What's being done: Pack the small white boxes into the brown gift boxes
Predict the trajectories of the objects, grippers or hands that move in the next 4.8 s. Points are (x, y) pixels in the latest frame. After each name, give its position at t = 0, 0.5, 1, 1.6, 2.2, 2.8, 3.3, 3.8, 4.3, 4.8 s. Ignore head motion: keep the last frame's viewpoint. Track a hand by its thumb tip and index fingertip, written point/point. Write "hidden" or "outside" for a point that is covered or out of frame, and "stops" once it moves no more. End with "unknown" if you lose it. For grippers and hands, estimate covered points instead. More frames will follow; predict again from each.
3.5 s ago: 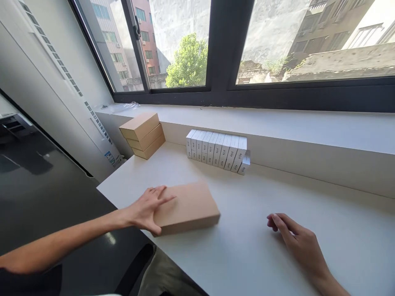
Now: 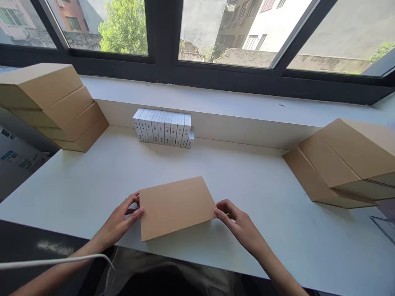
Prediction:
brown gift box: (177, 207) (175, 210) (206, 192) (168, 202) (166, 205) (160, 196) (165, 200) (163, 204) stops
small white box: (191, 140) (191, 140) (191, 140) (192, 140) (204, 141) (180, 214) (155, 209) (147, 207) stops
small white box: (187, 125) (187, 125) (187, 125) (187, 125) (187, 125) (187, 125) (187, 125) (187, 125) (187, 123) (200, 124)
left hand: (142, 207)/(146, 196) (141, 200)/(143, 182) (163, 211)/(153, 181) (160, 158)/(160, 156) (158, 159)/(158, 156) (155, 152)/(155, 150) stops
right hand: (215, 206)/(217, 212) (201, 212)/(202, 217) (179, 277)/(165, 255) (198, 140)/(192, 137) (210, 137)/(210, 134) (201, 204)/(187, 203) (178, 204)/(156, 202) (174, 167)/(167, 168) (184, 124)/(188, 117) (209, 121)/(209, 119)

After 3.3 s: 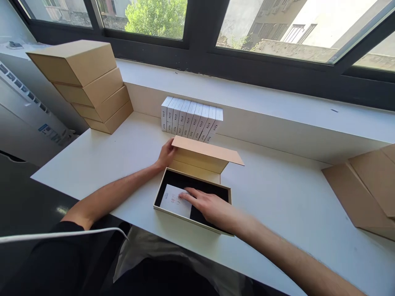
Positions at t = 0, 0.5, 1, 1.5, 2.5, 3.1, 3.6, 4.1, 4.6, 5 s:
small white box: (176, 202) (168, 199) (168, 199) (168, 199) hidden hidden hidden hidden hidden hidden
small white box: (218, 120) (218, 120) (220, 119) (239, 122) (171, 199) (174, 203) stops
small white box: (209, 136) (209, 136) (209, 136) (209, 136) (209, 136) (214, 135) (213, 134) (262, 140) (210, 214) (207, 214)
right hand: (202, 202)/(179, 196) (213, 166)/(202, 164) (217, 120)/(221, 113) (252, 120)/(251, 117) (180, 190)/(174, 187) (214, 128)/(218, 127) (218, 133)/(219, 129) (269, 126)/(274, 124) (195, 202)/(193, 202) (198, 216)/(194, 203)

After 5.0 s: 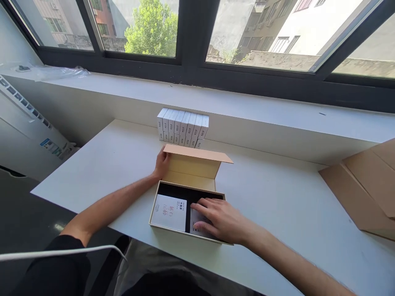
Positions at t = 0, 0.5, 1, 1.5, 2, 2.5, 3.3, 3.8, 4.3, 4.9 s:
brown gift box: (189, 207) (192, 209) (192, 211) (190, 211) (192, 210) (190, 209) (172, 187) (120, 124) (119, 129) (119, 129)
small white box: (204, 127) (206, 125) (217, 127) (243, 153) (203, 222) (203, 221) hidden hidden hidden hidden
small white box: (197, 125) (197, 125) (197, 125) (197, 125) (197, 125) (197, 125) (197, 125) (197, 125) (197, 125) (235, 148)
left hand: (171, 149)/(172, 152) (172, 151)/(173, 153) (172, 153)/(173, 153) (172, 152)/(172, 154) (172, 152)/(172, 155) (171, 150)/(172, 153) (148, 224)/(164, 190) (116, 134)/(117, 123) (129, 137)/(122, 122) (154, 133)/(151, 127)
right hand: (194, 225)/(191, 211) (201, 126)/(208, 114) (217, 128)/(224, 121) (251, 146)/(252, 137) (189, 200)/(193, 211) (192, 219)/(191, 216) unknown

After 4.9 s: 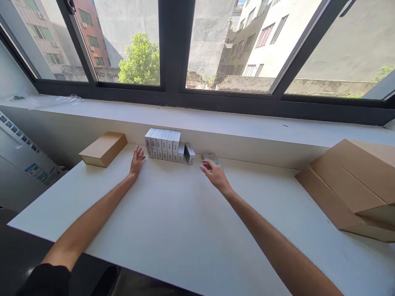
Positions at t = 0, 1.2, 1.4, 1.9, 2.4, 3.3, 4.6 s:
brown gift box: (364, 169) (364, 169) (364, 169) hidden hidden (196, 238) (190, 215)
small white box: (211, 160) (181, 142) stops
left hand: (142, 150)/(139, 144) (149, 149)/(149, 144) (149, 152)/(146, 146) (147, 152)/(143, 146) (156, 174)/(152, 161) (156, 212)/(164, 208) (172, 173)/(176, 171)
right hand: (201, 166)/(200, 162) (211, 151)/(210, 149) (253, 175)/(258, 167) unknown

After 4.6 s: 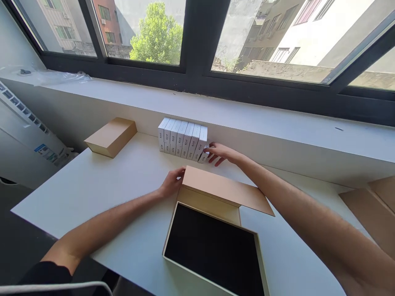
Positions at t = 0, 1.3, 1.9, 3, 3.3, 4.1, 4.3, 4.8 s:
brown gift box: (213, 243) (206, 257) (206, 260) (202, 254) (201, 253) (194, 248) (192, 248) (195, 256)
small white box: (202, 138) (202, 138) (202, 138) (184, 251) (175, 246) (174, 249) stops
small white box: (204, 155) (177, 243) (180, 246) (180, 246) hidden hidden hidden hidden
small white box: (197, 155) (197, 155) (197, 155) (197, 155) (197, 155) (198, 153) (201, 152) (246, 169)
right hand: (202, 151)/(205, 149) (186, 244)/(178, 221) (196, 138)/(206, 130) (212, 277)/(198, 255) (188, 247)/(178, 227) (195, 146)/(199, 149) (197, 149)/(199, 149) (252, 161)/(250, 156)

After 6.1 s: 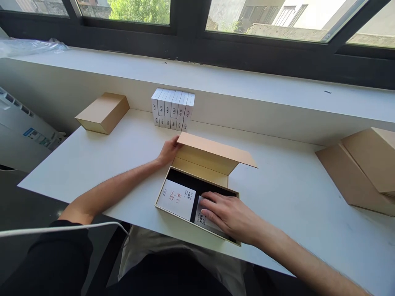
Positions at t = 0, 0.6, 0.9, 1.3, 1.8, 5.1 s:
small white box: (189, 104) (190, 105) (191, 109) (234, 123) (205, 214) hidden
right hand: (204, 209)/(201, 209) (187, 103)/(194, 95) (193, 109)/(197, 99) (233, 108)/(236, 96) (203, 206)/(201, 193) (242, 199)/(235, 191)

